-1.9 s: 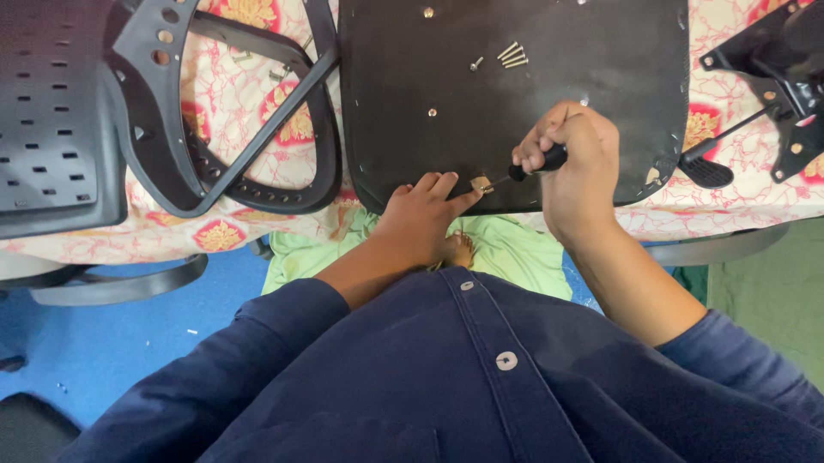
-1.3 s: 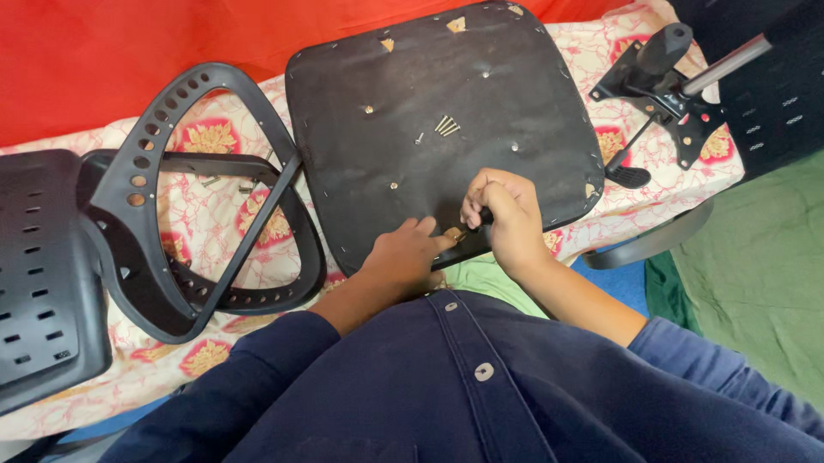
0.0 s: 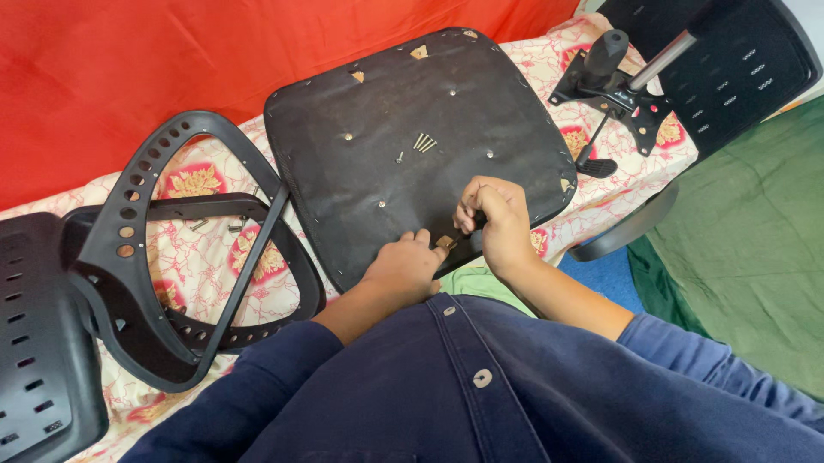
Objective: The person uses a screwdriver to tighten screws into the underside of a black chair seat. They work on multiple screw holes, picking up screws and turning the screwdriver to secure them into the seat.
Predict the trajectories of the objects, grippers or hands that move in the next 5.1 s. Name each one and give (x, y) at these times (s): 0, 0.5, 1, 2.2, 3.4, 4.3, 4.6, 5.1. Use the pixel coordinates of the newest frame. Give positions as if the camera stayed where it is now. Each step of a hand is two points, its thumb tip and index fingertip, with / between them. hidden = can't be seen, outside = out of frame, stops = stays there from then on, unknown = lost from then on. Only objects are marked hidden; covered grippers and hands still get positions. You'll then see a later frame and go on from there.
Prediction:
black-handled screwdriver: (472, 225) (471, 223) (482, 215) (479, 222) (467, 233) (479, 206) (480, 199) (474, 198)
short silver screw: (453, 244) (453, 248) (453, 244) hidden (456, 247) (462, 240) (463, 236) (465, 230)
left hand: (436, 290)/(437, 257) (437, 282)/(448, 247) (437, 283)/(445, 253) (442, 278)/(452, 243) (440, 282)/(451, 244) (442, 284)/(458, 241) stops
right hand: (476, 199)/(471, 214) (472, 199)/(468, 213) (495, 178)/(486, 191) (465, 231)/(492, 212) (461, 230)/(474, 180) (465, 209)/(487, 190) (468, 203)/(481, 188) (460, 192)/(470, 161)

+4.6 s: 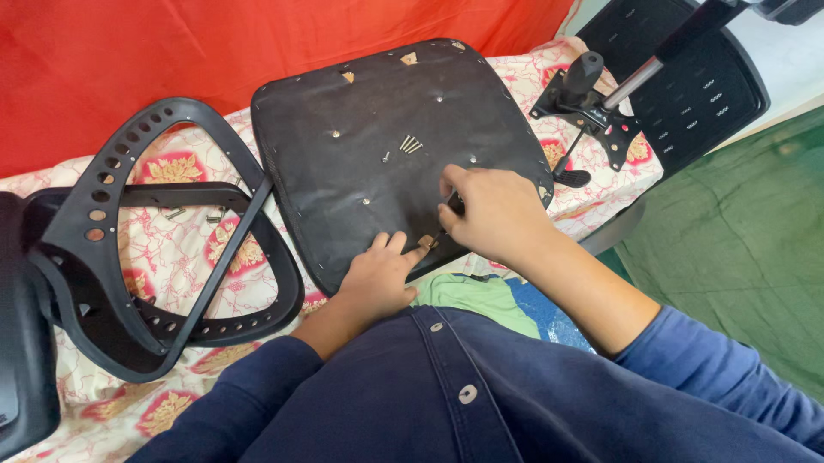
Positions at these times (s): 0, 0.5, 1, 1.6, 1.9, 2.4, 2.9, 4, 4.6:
right hand: (441, 212)/(455, 197) (433, 200)/(445, 170) (425, 194)/(440, 176) (426, 184)/(413, 191) (425, 194)/(441, 217) (413, 200)/(425, 201) (444, 194)/(474, 182) (461, 214)/(485, 183) (457, 222)/(471, 189)

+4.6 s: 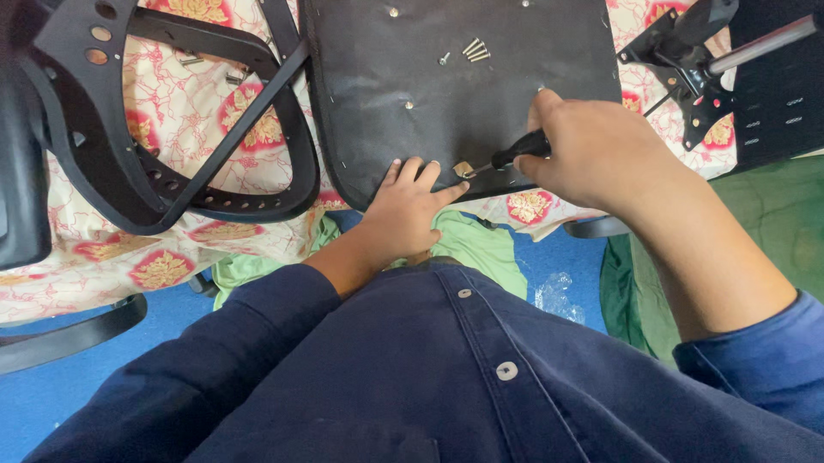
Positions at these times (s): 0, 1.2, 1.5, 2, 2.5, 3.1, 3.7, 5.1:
black-handled screwdriver: (511, 154) (520, 151) (526, 145) (506, 141) (481, 149) (487, 153) (488, 147) (481, 150)
left hand: (439, 238)/(465, 186) (406, 223)/(434, 151) (410, 222)/(435, 151) (404, 224)/(433, 150) (407, 230)/(432, 151) (402, 226)/(415, 145) (401, 224)/(409, 139) (404, 227)/(406, 142)
right hand: (518, 163)/(548, 130) (522, 143)/(546, 137) (525, 136)/(534, 106) (485, 124)/(469, 115) (487, 131)/(460, 145) (474, 124)/(495, 135) (475, 128)/(498, 140) (456, 151)/(478, 148)

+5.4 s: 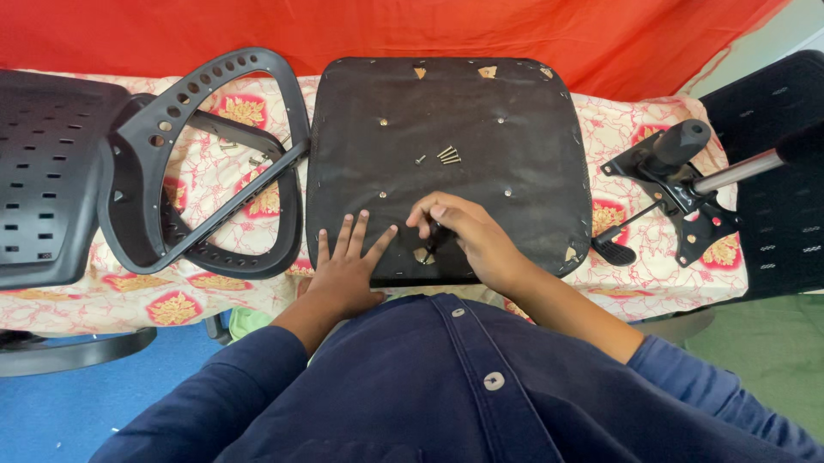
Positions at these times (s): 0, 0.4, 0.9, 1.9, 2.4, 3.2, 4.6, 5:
black-handled screwdriver: (438, 237) (440, 239) (432, 238) (444, 243) (437, 272) (580, 269) (525, 275) (506, 264)
short silver screw: (429, 260) (429, 261) (425, 260) (409, 276) (401, 285) stops
short silver screw: (420, 159) (420, 159) (420, 159) (405, 208) (397, 233) (481, 282) (489, 292) (489, 292)
left hand: (386, 301)/(394, 228) (386, 302)/(394, 227) (387, 241)/(387, 201) (389, 191)/(399, 186) (395, 230)/(402, 225) (463, 274)/(466, 263) (469, 281)/(475, 274) (471, 281)/(476, 273)
right hand: (437, 211)/(420, 229) (432, 217)/(450, 223) (430, 226)/(425, 242) (411, 249)/(430, 242) (425, 249)/(433, 280) (619, 236)/(621, 264) (538, 242)/(529, 263) (497, 257)/(506, 252)

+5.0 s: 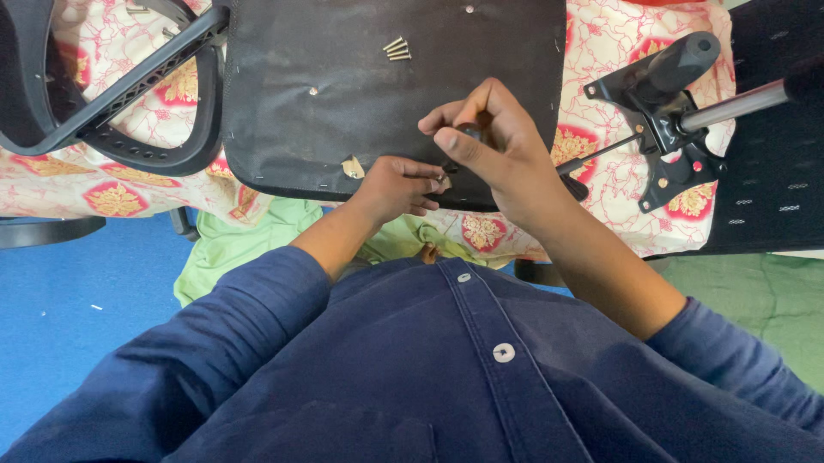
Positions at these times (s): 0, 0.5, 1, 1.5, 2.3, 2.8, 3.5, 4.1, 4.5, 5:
black-handled screwdriver: (461, 144) (461, 141) (459, 147) (446, 141) (446, 152) (441, 149) (444, 139) (443, 138) (454, 139) (458, 142)
left hand: (436, 181)/(444, 175) (431, 180)/(440, 172) (447, 188)/(439, 178) (443, 181)/(436, 181) (449, 187)/(428, 184) (446, 191)/(438, 185) (443, 182)/(426, 177) (396, 159)/(391, 133) (368, 166)/(325, 96) (367, 167)/(325, 99)
right hand: (452, 134)/(464, 130) (492, 95)/(460, 112) (466, 84)/(470, 97) (453, 98)/(442, 107) (445, 102)/(470, 110) (450, 122)/(428, 133) (454, 100)/(428, 109) (443, 99)/(421, 114) (438, 96)/(448, 117) (453, 117)/(472, 119)

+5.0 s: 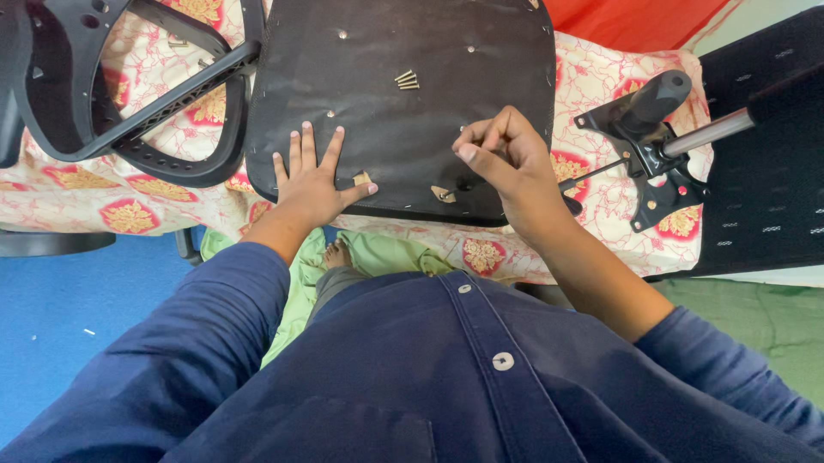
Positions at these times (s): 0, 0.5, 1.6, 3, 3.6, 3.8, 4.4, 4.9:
black-handled screwdriver: (474, 170) (468, 169) (496, 159) (509, 167) (509, 163) (509, 155) stops
short silver screw: (447, 195) (444, 190) (457, 175) (465, 176) stops
left hand: (377, 191)/(339, 128) (377, 191)/(337, 125) (381, 201)/(360, 128) (382, 205)/(361, 133) unknown
right hand: (470, 147)/(486, 149) (475, 141)/(467, 153) (515, 106)/(507, 120) (530, 119)/(524, 139) (519, 125)/(529, 139) (532, 103)/(518, 116) (532, 107)/(531, 126) (520, 117)/(522, 130)

